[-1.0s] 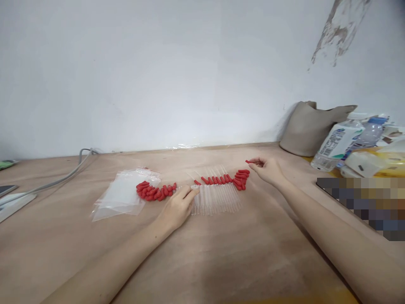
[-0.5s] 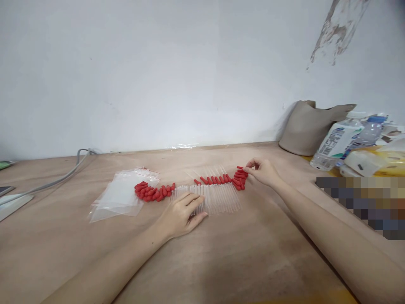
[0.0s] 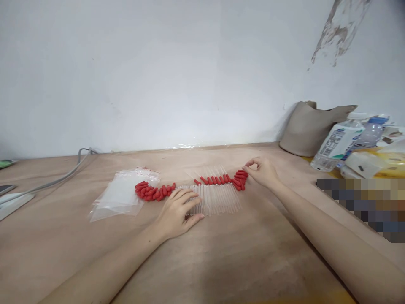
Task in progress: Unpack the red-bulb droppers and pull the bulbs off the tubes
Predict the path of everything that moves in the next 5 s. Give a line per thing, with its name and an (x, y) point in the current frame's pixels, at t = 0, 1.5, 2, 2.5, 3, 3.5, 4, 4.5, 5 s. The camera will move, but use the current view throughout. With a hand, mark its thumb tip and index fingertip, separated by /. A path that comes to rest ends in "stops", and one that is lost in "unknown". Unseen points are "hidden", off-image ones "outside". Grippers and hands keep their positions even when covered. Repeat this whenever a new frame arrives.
red rubber bulb: (227, 178) (231, 202) (221, 211) (220, 218) (223, 219) (251, 183) (249, 159) (242, 168) (243, 171)
clear dropper tube: hidden (217, 199) (210, 211) (208, 217) (210, 219) (190, 191) (200, 193) hidden hidden
left hand: (202, 215)/(204, 201) (201, 211)/(207, 195) (210, 214)/(213, 209) (206, 220)/(211, 218) (203, 221)/(210, 219) (185, 197)/(196, 186) (196, 198)/(206, 195) (203, 204)/(213, 199) (204, 216)/(208, 200)
right hand: (245, 167)/(246, 168) (229, 202)/(225, 197) (217, 214)/(214, 207) (218, 220)/(215, 215) (223, 221)/(218, 216) (246, 184)/(247, 178) (251, 162)/(248, 159) (244, 169)/(246, 168) (244, 167)/(245, 170)

